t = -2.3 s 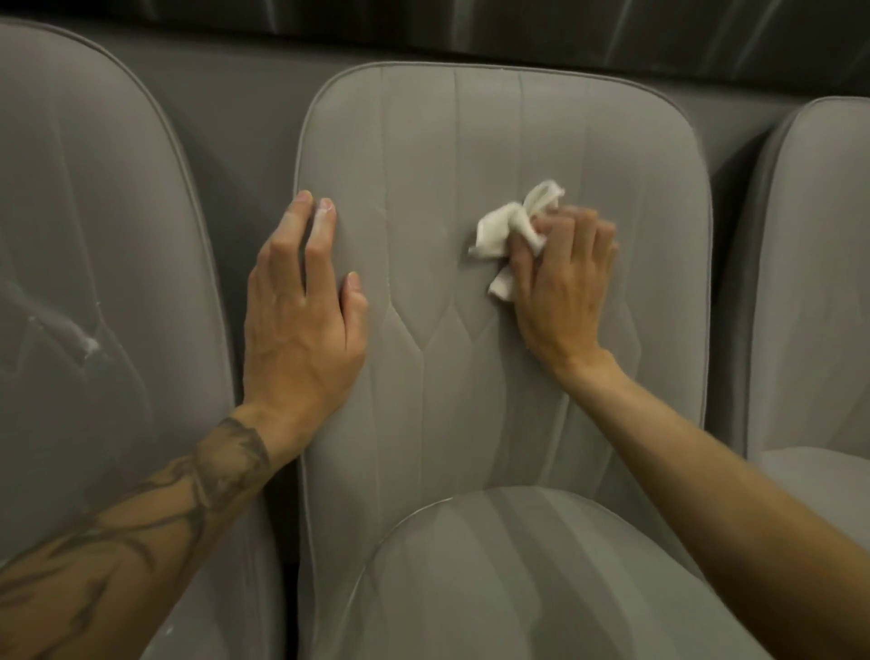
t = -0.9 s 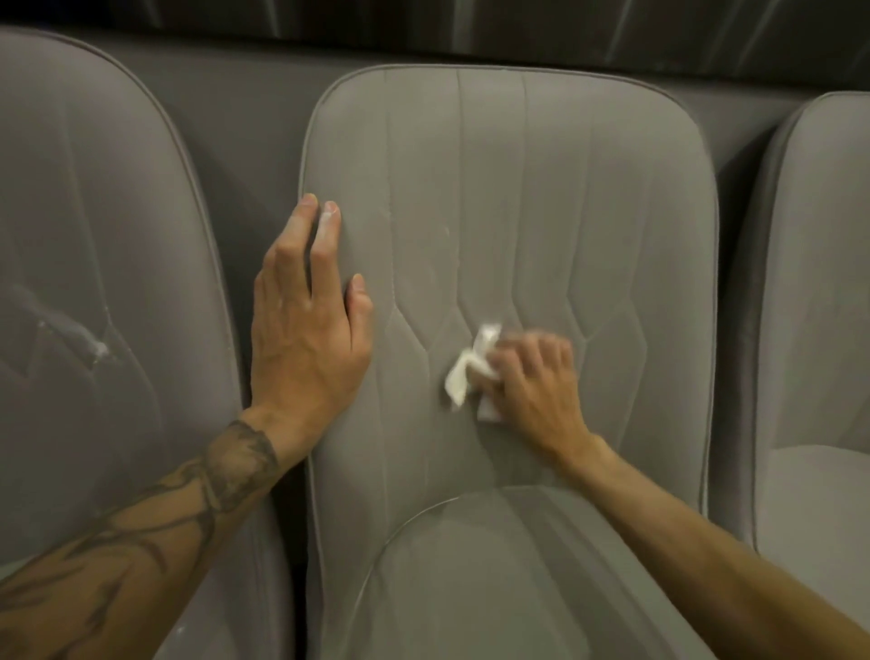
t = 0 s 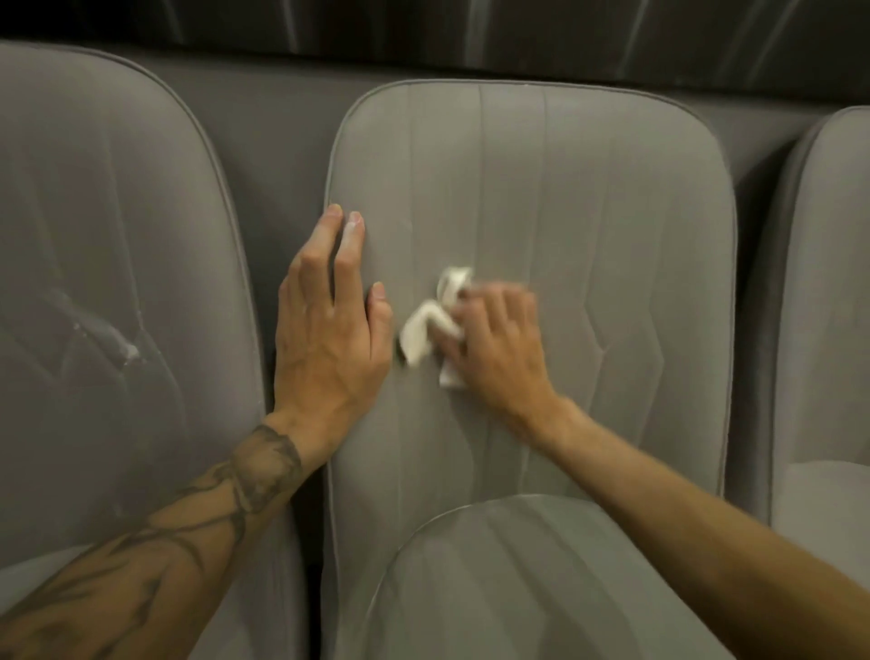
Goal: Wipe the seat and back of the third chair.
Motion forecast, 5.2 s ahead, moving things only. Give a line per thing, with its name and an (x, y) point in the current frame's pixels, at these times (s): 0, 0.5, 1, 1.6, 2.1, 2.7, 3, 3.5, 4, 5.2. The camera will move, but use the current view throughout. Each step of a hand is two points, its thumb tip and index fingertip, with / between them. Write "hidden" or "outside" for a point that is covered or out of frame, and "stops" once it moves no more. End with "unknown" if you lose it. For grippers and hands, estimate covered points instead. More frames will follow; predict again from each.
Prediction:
white cleaning cloth: (439, 321) (437, 296) (441, 327) (432, 450) (372, 192) (329, 218) (345, 441) (341, 344) (333, 284) (581, 508)
left hand: (369, 283)/(344, 217) (367, 283)/(343, 215) (364, 283)/(342, 217) (361, 284)/(344, 219) (287, 294)/(273, 219) (253, 293)/(226, 209) (251, 293)/(225, 211) (252, 295)/(224, 212) (250, 295)/(225, 212) outside/(286, 601)
right hand: (444, 308)/(465, 307) (437, 285)/(461, 284) (449, 321)/(463, 319) (427, 441)/(443, 439) (370, 181)/(401, 179) (326, 214)/(353, 201) (335, 441)/(360, 424) (339, 346)/(364, 342) (329, 274)/(362, 280) (602, 504)/(604, 492)

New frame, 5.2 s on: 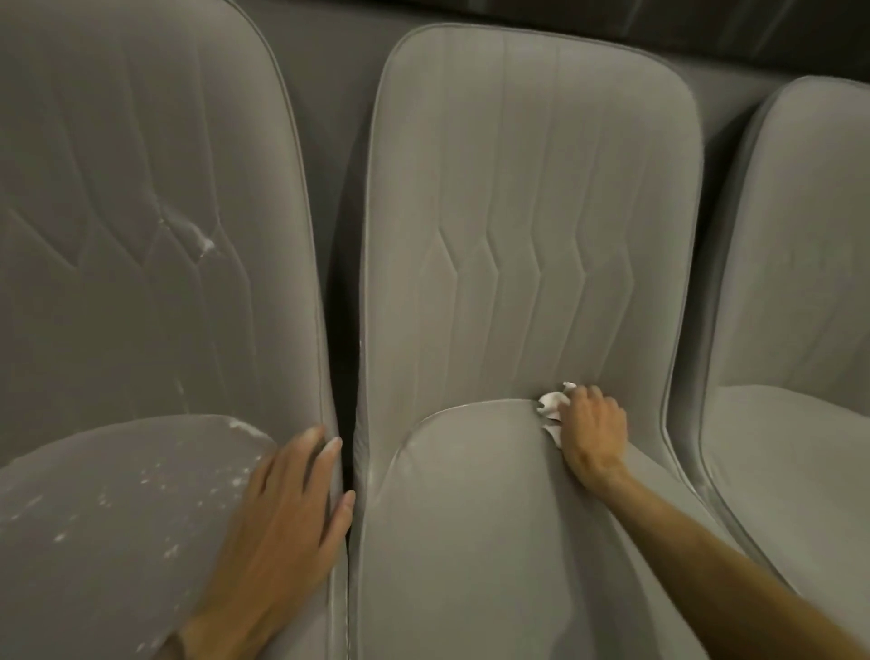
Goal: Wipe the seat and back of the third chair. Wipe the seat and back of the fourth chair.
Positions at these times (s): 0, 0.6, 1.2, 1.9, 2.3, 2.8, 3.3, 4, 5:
white cleaning cloth: (556, 408) (413, 437) (419, 469) (298, 506) (261, 483) (253, 492) (228, 477) (204, 448) (204, 441)
left hand: (345, 494)/(329, 449) (347, 541)/(332, 461) (271, 525)/(301, 469) (133, 582)/(127, 549) outside outside outside outside outside
right hand: (573, 404)/(575, 397) (409, 436)/(414, 438) (426, 463)/(438, 459) (295, 493)/(304, 481) (253, 466)/(271, 459) (225, 488)/(259, 479) (192, 462)/(231, 458) (185, 443)/(215, 435) (183, 424)/(210, 419)

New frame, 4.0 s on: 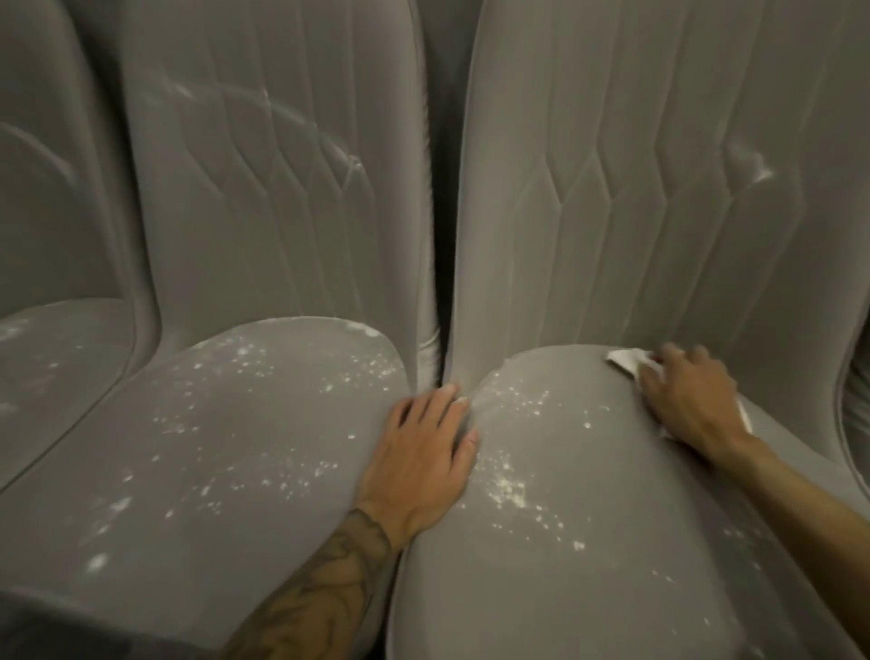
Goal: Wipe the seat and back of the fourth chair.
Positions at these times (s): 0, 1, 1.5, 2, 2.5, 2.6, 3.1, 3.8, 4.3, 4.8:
white cleaning cloth: (657, 377) (653, 371) (662, 373) (651, 372) (646, 369) (648, 375) (533, 382) (559, 371) (580, 380) (558, 391)
left hand: (469, 430)/(465, 407) (466, 430)/(461, 410) (465, 430)/(460, 407) (464, 432)/(460, 409) (463, 433)/(458, 408) (463, 433)/(457, 410) (467, 433)/(460, 409) (433, 435)/(435, 418) stops
right hand: (645, 369)/(658, 367) (639, 353)/(649, 352) (644, 351)/(657, 352) (631, 354)/(636, 356) (633, 359)/(639, 364) (645, 366)/(647, 363) (530, 385)/(525, 371) (537, 365)/(541, 350) (565, 377)/(564, 360) (548, 395)/(544, 377)

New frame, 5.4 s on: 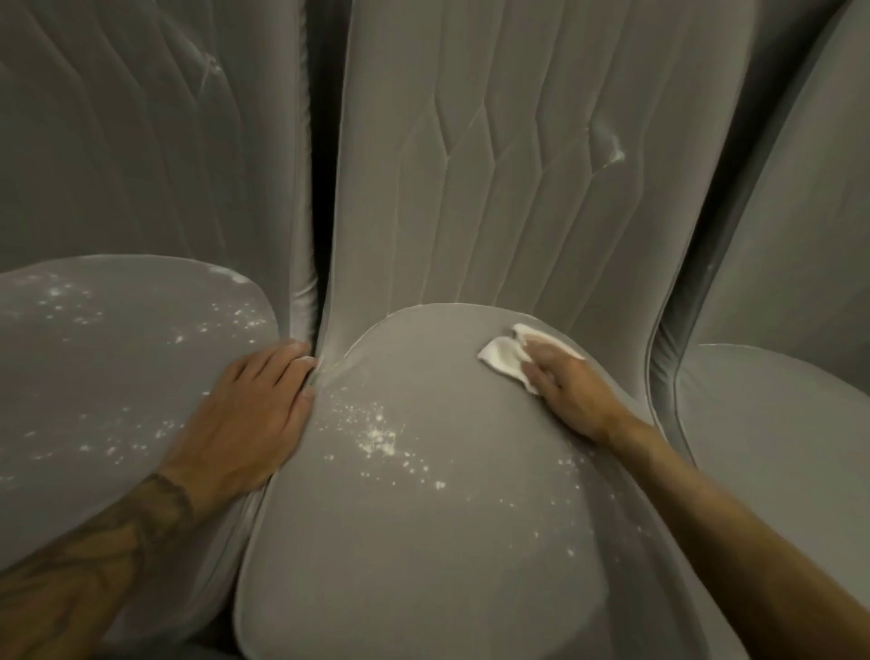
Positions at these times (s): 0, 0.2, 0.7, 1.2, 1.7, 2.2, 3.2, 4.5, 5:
white cleaning cloth: (523, 357) (520, 366) (518, 373) (419, 339) (364, 378) (361, 371) (367, 373) (434, 367) (431, 381)
left hand: (306, 387)/(306, 369) (306, 390)/(307, 371) (308, 388)/(309, 370) (305, 388)/(310, 368) (296, 393)/(307, 367) (276, 381)/(287, 369) (263, 392)/(277, 375) (260, 393)/(273, 381) (260, 393)/(270, 383)
right hand: (523, 366)/(515, 346) (509, 373)/(503, 356) (510, 377)/(502, 355) (403, 336)/(400, 325) (347, 396)/(338, 374) (350, 377)/(341, 352) (360, 382)/(350, 353) (428, 372)/(422, 348) (418, 386)/(415, 362)

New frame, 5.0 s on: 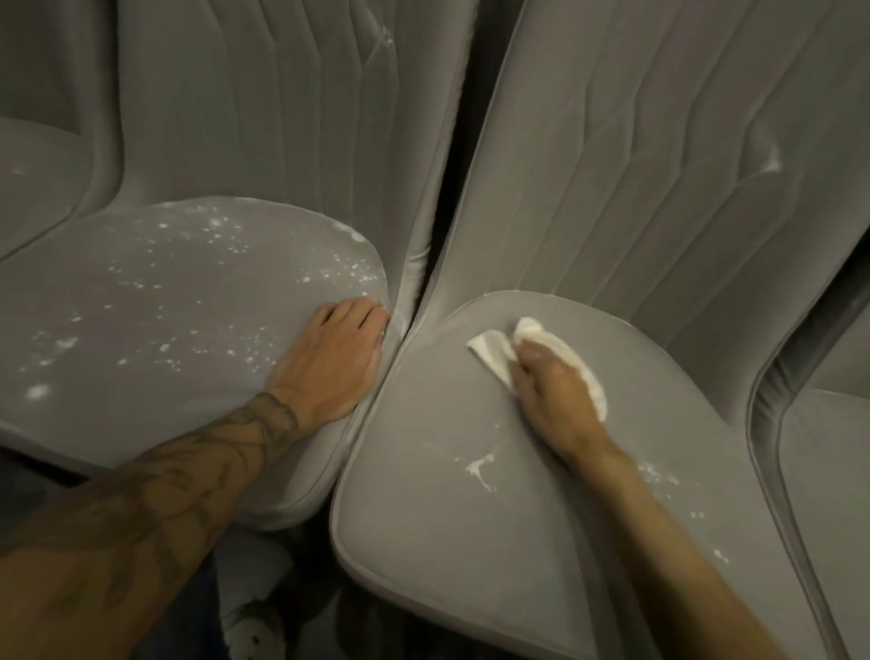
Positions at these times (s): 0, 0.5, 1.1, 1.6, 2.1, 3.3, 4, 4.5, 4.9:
white cleaning cloth: (526, 361) (495, 383) (495, 420) (565, 387) (646, 372) (674, 421) (725, 487) (736, 545) (735, 542)
right hand: (513, 362)/(512, 340) (485, 387)/(479, 361) (494, 435)/(478, 401) (567, 402)/(558, 371) (650, 386)/(645, 364) (681, 437)/(669, 410) (720, 507)/(712, 466) (721, 554)/(724, 507) (720, 550)/(718, 502)

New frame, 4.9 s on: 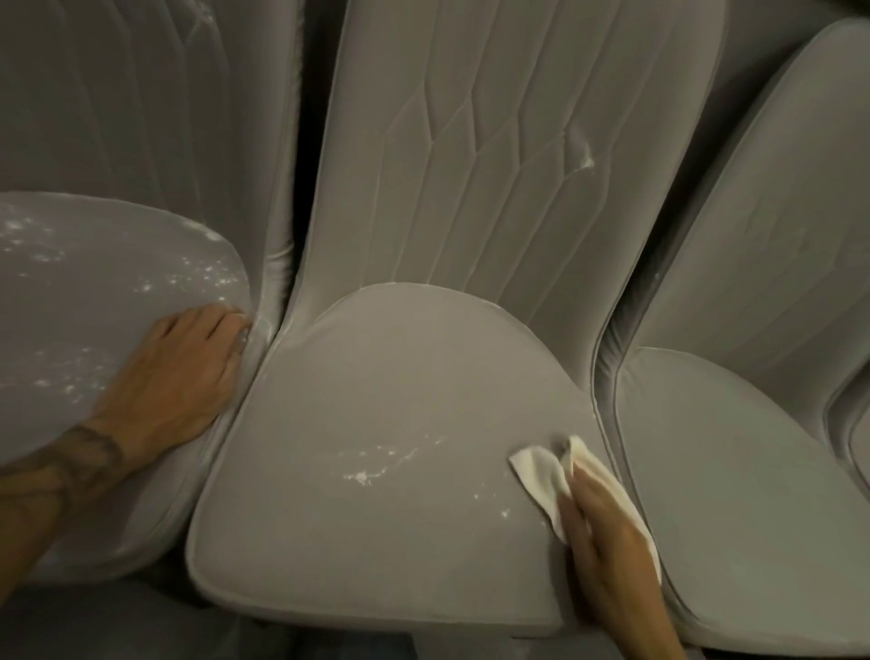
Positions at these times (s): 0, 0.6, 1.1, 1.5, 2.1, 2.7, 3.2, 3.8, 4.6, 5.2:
white cleaning cloth: (574, 487) (569, 467) (563, 448) (533, 447) (532, 429) (396, 410) (352, 439) (440, 457) (320, 485) (421, 432)
left hand: (232, 343)/(237, 332) (231, 348)/(238, 334) (228, 349)/(236, 344) (228, 349)/(234, 345) (225, 349)/(231, 345) (220, 351)/(226, 349) (218, 351)/(225, 346) (217, 349)/(228, 339) stops
right hand: (563, 497)/(561, 456) (559, 474)/(564, 438) (554, 452)/(561, 425) (525, 454)/(534, 420) (519, 425)/(525, 403) (382, 411)/(378, 391) (339, 450)/(337, 411) (430, 465)/(434, 422) (310, 493)/(308, 440) (408, 430)/(410, 394)

